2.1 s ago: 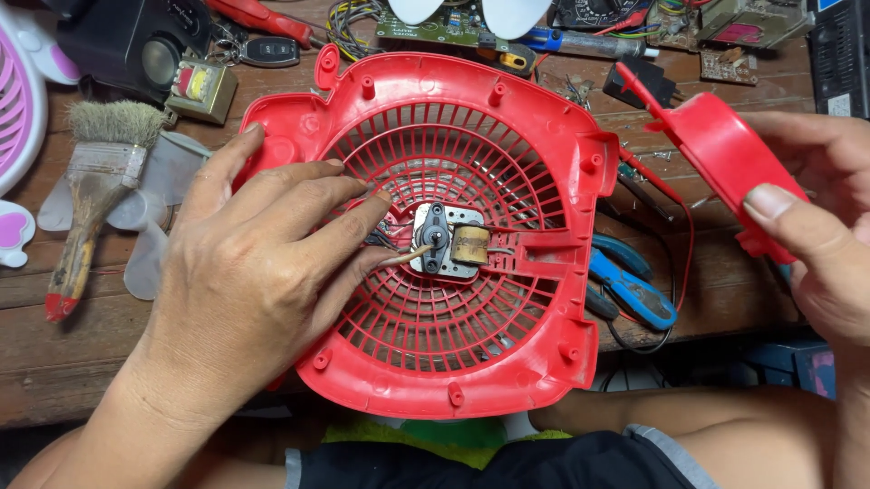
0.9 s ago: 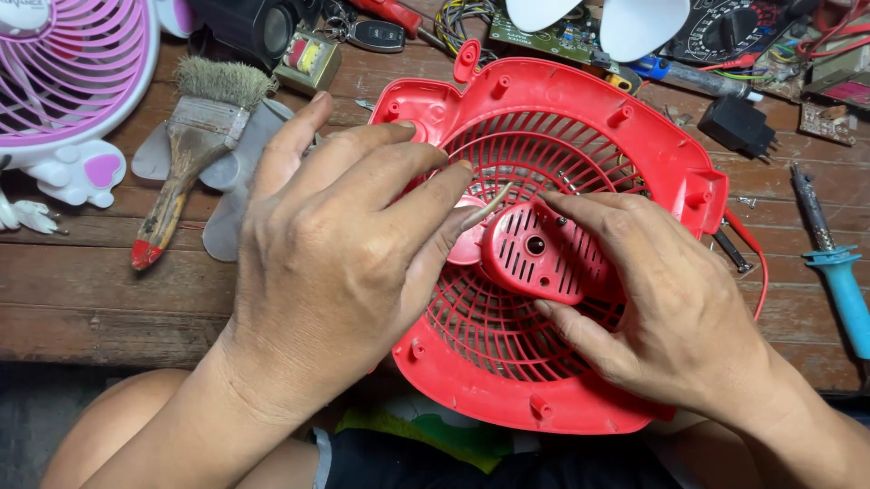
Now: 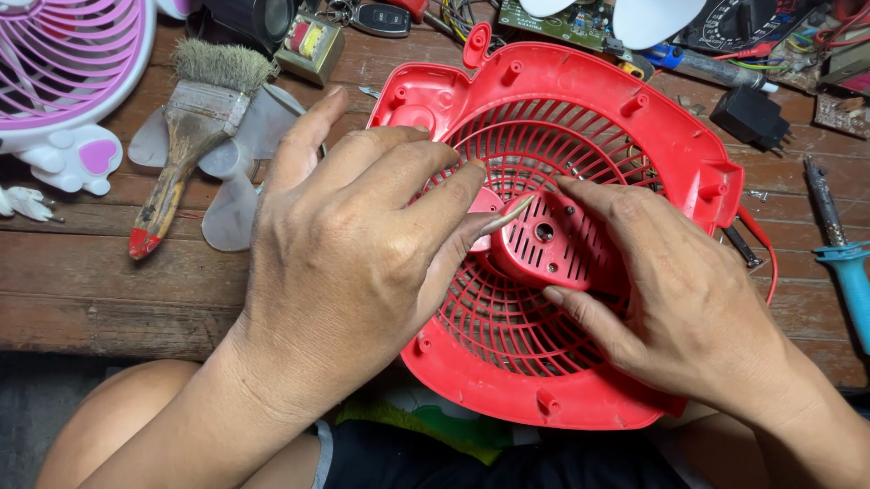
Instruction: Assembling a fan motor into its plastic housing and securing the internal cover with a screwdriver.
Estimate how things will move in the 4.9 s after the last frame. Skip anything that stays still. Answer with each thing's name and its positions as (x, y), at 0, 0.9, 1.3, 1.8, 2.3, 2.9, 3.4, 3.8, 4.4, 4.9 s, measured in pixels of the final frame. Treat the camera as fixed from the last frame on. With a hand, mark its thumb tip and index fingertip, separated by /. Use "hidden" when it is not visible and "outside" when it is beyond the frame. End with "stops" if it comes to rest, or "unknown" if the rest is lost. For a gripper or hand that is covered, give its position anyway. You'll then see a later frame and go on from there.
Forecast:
red plastic fan housing: (544, 234) (540, 229) (530, 221) (531, 225) (523, 234) (537, 225) (530, 227) (533, 228) (535, 230) (535, 240)
red slotted motor cover: (555, 240) (597, 211) (697, 187) (663, 197) (667, 198) (582, 219) (549, 237) (547, 234) (548, 234) (557, 243)
left hand: (487, 212)/(476, 178) (528, 239)/(494, 215) (520, 254)/(530, 250) (514, 286)/(515, 278) (518, 326)/(513, 285) (563, 328)/(469, 330) (557, 299)/(463, 298) (554, 308)/(468, 300) (542, 302)/(468, 289) (530, 311)/(458, 289)
right hand: (551, 293)/(567, 184) (599, 274)/(640, 156) (679, 256)/(785, 126) (640, 251)/(735, 154) (638, 259)/(749, 146) (585, 282)/(646, 161) (555, 291)/(569, 189) (549, 290)/(560, 190) (550, 288)/(557, 191) (567, 294)/(564, 192)

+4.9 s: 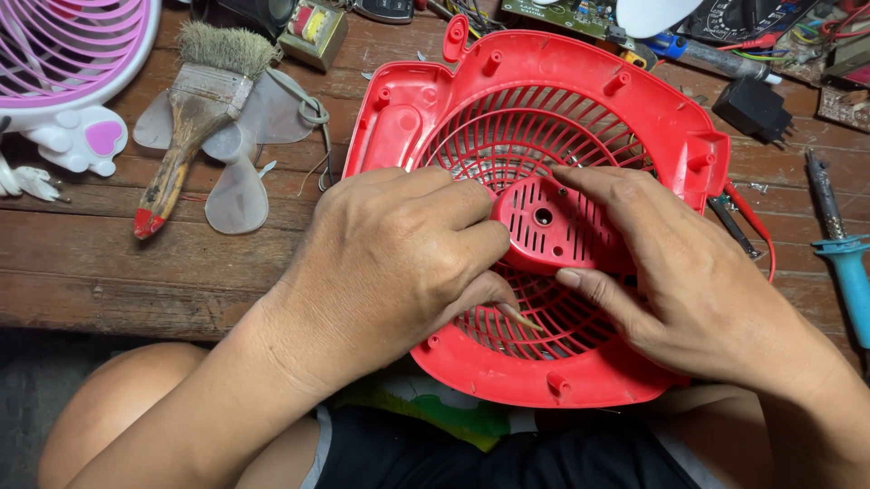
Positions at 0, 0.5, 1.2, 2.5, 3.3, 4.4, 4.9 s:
red slotted motor cover: (555, 224) (553, 226) (544, 225) (540, 234) stops
left hand: (527, 291)/(457, 266) (516, 286)/(461, 261) (510, 296)/(457, 264) (464, 218)/(475, 224) (538, 278)/(524, 185) (527, 291)/(533, 196) (522, 277)/(537, 191)
right hand: (564, 275)/(563, 174) (558, 277)/(561, 177) (547, 274)/(555, 173) (549, 286)/(540, 178) (538, 287)/(559, 174) (557, 287)/(565, 196) (557, 284)/(568, 194)

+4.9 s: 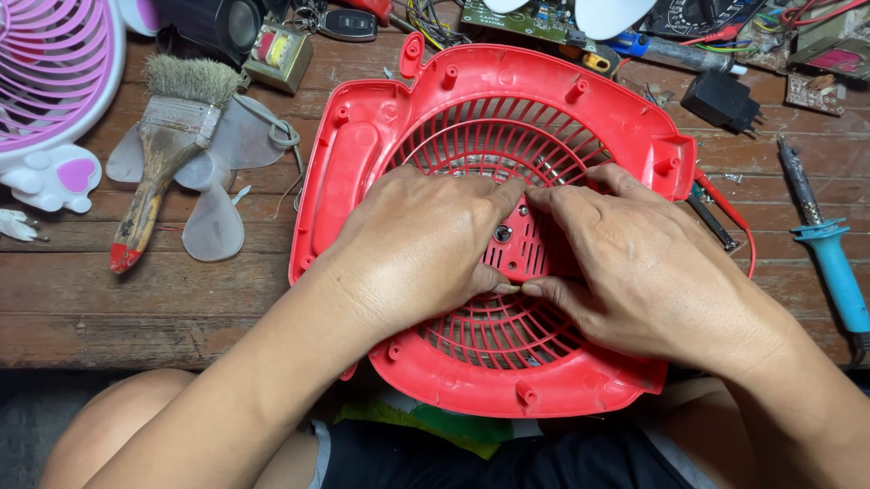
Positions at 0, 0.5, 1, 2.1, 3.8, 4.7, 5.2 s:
blue-handled screwdriver: hidden hidden hidden hidden (672, 293) (782, 177) (846, 110)
left hand: (500, 284)/(508, 198) (510, 286)/(501, 207) (509, 278)/(494, 211) (504, 280)/(491, 215) (514, 290)/(516, 194) (509, 288)/(489, 216) (514, 291)/(495, 214)
right hand: (534, 290)/(537, 200) (539, 235)/(538, 193) (543, 206)/(560, 214) (538, 208)/(550, 197) (685, 320)/(722, 285) unknown

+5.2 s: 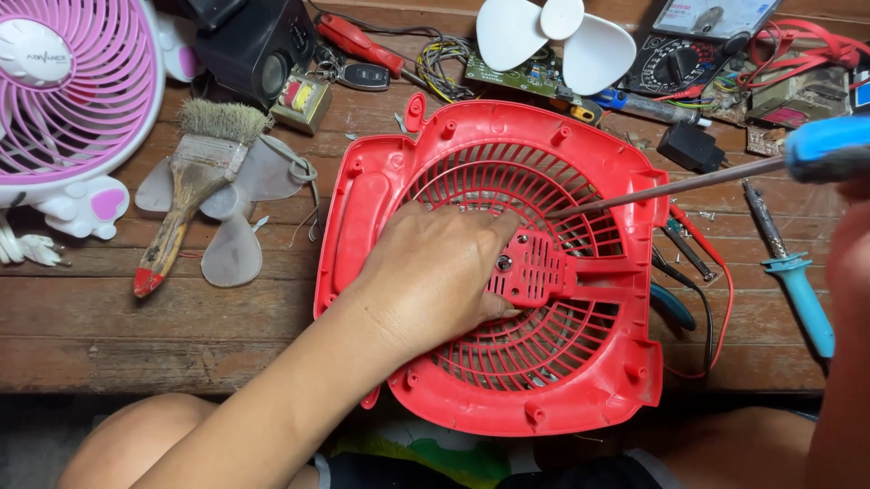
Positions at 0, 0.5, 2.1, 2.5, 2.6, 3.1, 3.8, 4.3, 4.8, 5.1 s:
blue-handled screwdriver: (795, 158) (750, 171) (719, 179) (699, 136) (700, 139) (691, 118) (694, 126) (689, 131) (695, 128) (699, 128)
right hand: (865, 199)/(860, 177) (866, 150)/(798, 105) (832, 175)/(772, 181) (821, 99)/(804, 106) (813, 100)/(778, 93) (793, 107)/(740, 61) (785, 105)/(751, 94) (752, 131)/(709, 149) (726, 121)/(719, 84) (676, 159)/(686, 93)

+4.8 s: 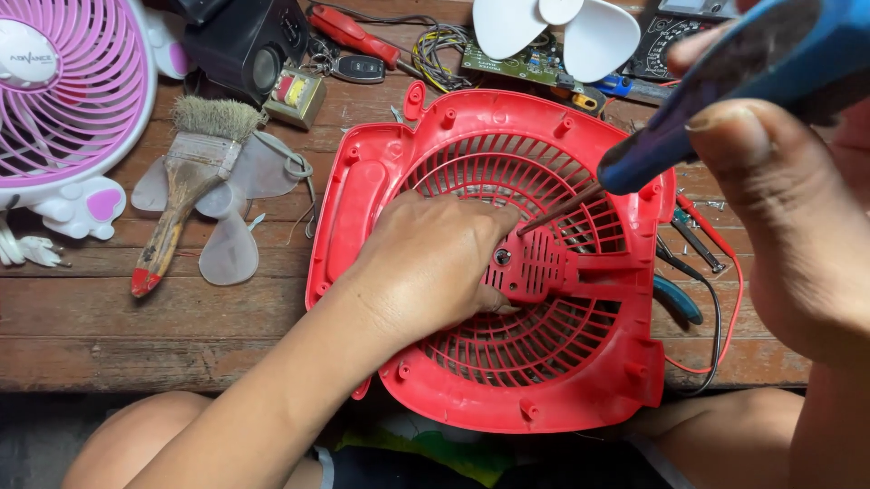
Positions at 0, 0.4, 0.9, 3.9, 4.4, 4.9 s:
blue-handled screwdriver: (693, 115) (697, 115) hidden (706, 254) (707, 245) (708, 235)
right hand: (726, 107)/(720, 68) (672, 150)/(684, 79) unknown

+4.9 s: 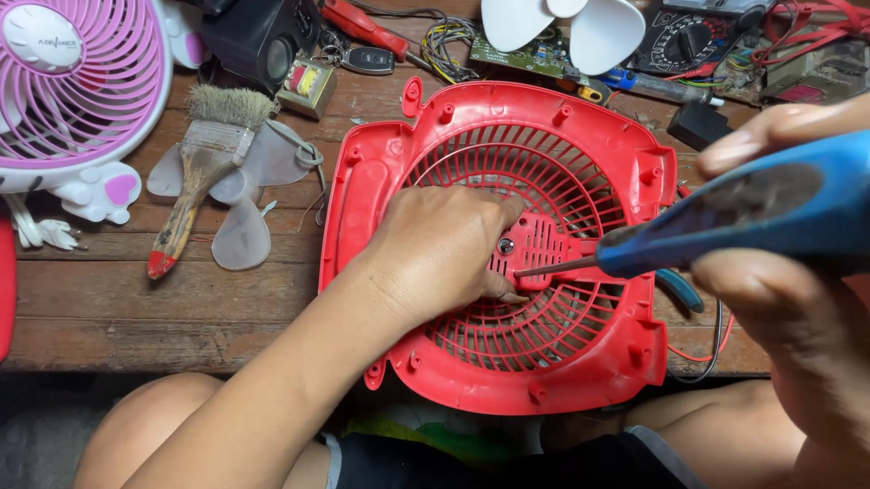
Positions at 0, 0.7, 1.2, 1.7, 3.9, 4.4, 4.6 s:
red slotted motor cover: (533, 250) (534, 251) (532, 254) (527, 255) (523, 252) (521, 250) (507, 251)
blue-handled screwdriver: (714, 224) (714, 245) (715, 244) (770, 181) (755, 219) (607, 246) (549, 256)
left hand: (518, 304)/(494, 228) (512, 301)/(498, 227) (513, 303)/(498, 224) (507, 303)/(503, 217) (478, 289)/(487, 197) (485, 307)/(484, 191) (484, 300)/(480, 198)
right hand: (713, 216)/(772, 162) (696, 307)/(781, 129) (675, 273)/(668, 231) (836, 112)/(809, 109) (753, 289)/(763, 185) unknown

